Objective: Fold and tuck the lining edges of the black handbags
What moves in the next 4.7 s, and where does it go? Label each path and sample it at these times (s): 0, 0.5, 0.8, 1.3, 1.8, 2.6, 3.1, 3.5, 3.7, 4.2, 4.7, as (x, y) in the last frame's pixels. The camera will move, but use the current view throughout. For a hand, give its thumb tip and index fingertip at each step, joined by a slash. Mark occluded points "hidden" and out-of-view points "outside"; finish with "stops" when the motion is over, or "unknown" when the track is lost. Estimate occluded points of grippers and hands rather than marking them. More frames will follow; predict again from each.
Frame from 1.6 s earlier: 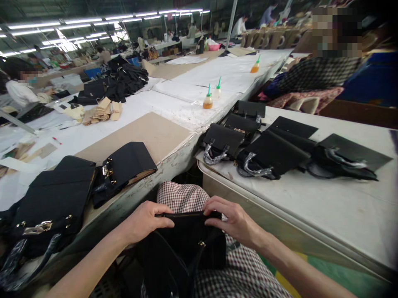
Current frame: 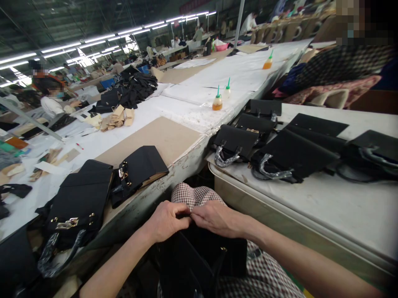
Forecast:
black handbag with gold hardware: (200, 258) (198, 251) (200, 254) (201, 255) (200, 257) (201, 256) (202, 258) (203, 258) (204, 256) (212, 254) (228, 249)
left hand: (191, 220)/(194, 221) (186, 217)/(183, 214) (185, 215)/(186, 216) (185, 214)/(188, 215) (186, 221)/(189, 223) (186, 217)/(186, 218) (188, 221)/(185, 210) (188, 222)/(185, 214) (189, 221)/(185, 213) (180, 230)/(179, 213) (201, 217)/(199, 219)
right hand: (196, 217)/(201, 224) (198, 219)/(196, 215) (199, 221)/(197, 216) (199, 220)/(197, 215) (200, 217)/(198, 216) (201, 217)/(203, 217) (200, 222)/(193, 215) (208, 224)/(214, 226) (230, 228)/(230, 236) (202, 226)/(199, 229) (215, 218)/(200, 207)

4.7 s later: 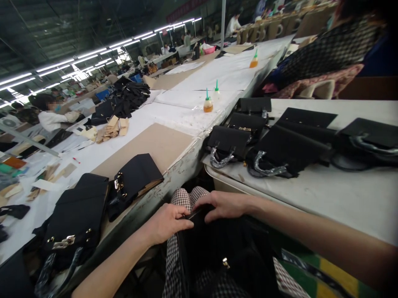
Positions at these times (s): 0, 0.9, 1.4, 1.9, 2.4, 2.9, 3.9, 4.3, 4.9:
black handbag with gold hardware: (221, 255) (217, 256) (208, 253) (197, 247) (194, 258) (195, 258) (197, 254) (196, 255) (198, 259)
left hand: (193, 225)/(192, 226) (190, 234)/(186, 227) (183, 223)/(178, 234) (174, 242)/(190, 218) (180, 250)/(173, 256) (180, 252)/(171, 259) (187, 225)/(192, 223) (187, 221)/(191, 223) (184, 224)/(187, 224)
right hand: (207, 224)/(192, 214) (194, 228)/(190, 226) (194, 225)/(190, 226) (200, 214)/(197, 215) (194, 233)/(187, 233) (193, 231)/(200, 232) (202, 227)/(193, 217) (199, 221)/(193, 221) (197, 222)/(192, 224)

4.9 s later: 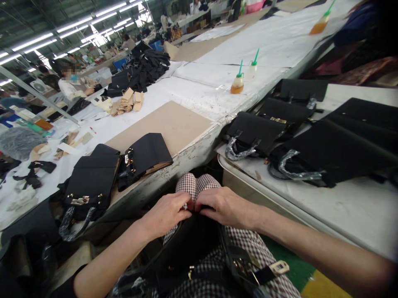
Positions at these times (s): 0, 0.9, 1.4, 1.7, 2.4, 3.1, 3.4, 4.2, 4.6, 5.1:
black handbag with gold hardware: (198, 248) (197, 249) (197, 248) (199, 250) (201, 255) (207, 253) (207, 253) (199, 258) (188, 268) (188, 257)
left hand: (188, 212)/(191, 212) (187, 211)/(188, 215) (189, 210)/(190, 209) (193, 217)/(191, 209) (193, 223)/(191, 215) (193, 224)/(197, 230) (193, 221)/(189, 228) (190, 228)/(186, 221) (159, 254)/(152, 272) (167, 236)/(174, 234)
right hand: (203, 213)/(197, 214) (204, 213)/(198, 214) (206, 215)/(201, 216) (206, 216)/(197, 206) (206, 217)/(199, 207) (207, 209)/(195, 208) (207, 211)/(193, 212) (192, 228)/(194, 222) (193, 227)/(198, 229) (199, 229)/(202, 232)

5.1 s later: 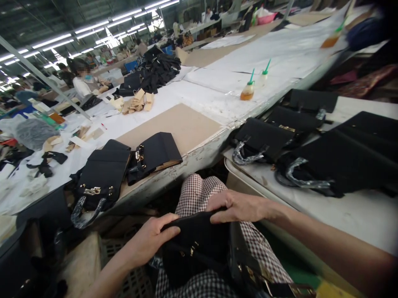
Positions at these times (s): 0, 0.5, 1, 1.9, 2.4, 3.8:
black handbag with gold hardware: (201, 248) (208, 249) (212, 249) (203, 242) (203, 237) (206, 266)
left hand: (180, 228)/(186, 227) (200, 224)/(193, 233) (201, 231)/(188, 242) (199, 220)/(198, 225) (176, 220)/(171, 238) (198, 242)/(196, 240)
right hand: (213, 223)/(214, 226) (206, 226)/(210, 227) (218, 228)/(235, 229) (204, 216)/(210, 221) (214, 212)/(220, 218) (207, 232)/(203, 227)

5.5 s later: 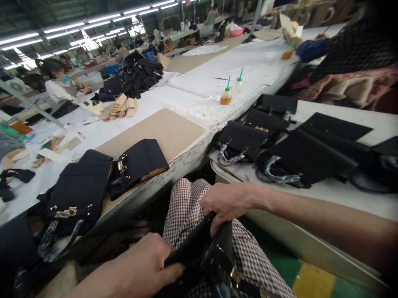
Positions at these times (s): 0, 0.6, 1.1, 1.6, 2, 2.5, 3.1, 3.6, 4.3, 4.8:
black handbag with gold hardware: (200, 257) (205, 266) (201, 259) (201, 270) (200, 269) (190, 289) (184, 282) (175, 271) (205, 242) (208, 243)
left hand: (182, 268)/(161, 275) (173, 293)/(155, 291) (183, 282)/(157, 292) outside outside outside (177, 240)/(174, 250) (143, 264)/(153, 262) (184, 212)/(190, 207) (195, 211)/(196, 205)
right hand: (213, 236)/(219, 223) (216, 258)/(231, 249) (220, 229)/(216, 232) (221, 244)/(232, 245) (219, 230)/(197, 234) (195, 257)/(198, 254) (186, 236)/(187, 237) (188, 224)/(188, 226) (229, 235)/(234, 233) (233, 217)/(230, 223)

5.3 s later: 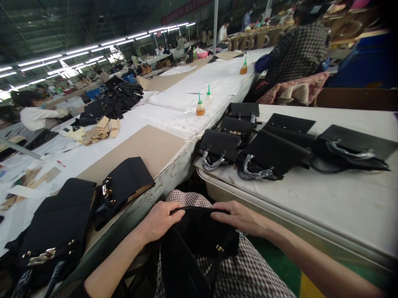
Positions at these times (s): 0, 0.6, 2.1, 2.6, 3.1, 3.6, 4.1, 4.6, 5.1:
black handbag with gold hardware: (196, 244) (192, 252) (180, 271) (202, 236) (184, 262) (185, 261) (176, 260) (177, 265) (180, 259)
left hand: (184, 212)/(182, 219) (187, 223)/(188, 226) (138, 200)/(146, 194) (171, 261)/(169, 230) (158, 262)/(158, 265) (162, 260)/(160, 265) (147, 268)/(146, 257) (142, 262)/(142, 273) (146, 262)/(143, 280)
right hand: (213, 216)/(209, 220) (187, 225)/(194, 228) (178, 228)/(173, 222) unknown

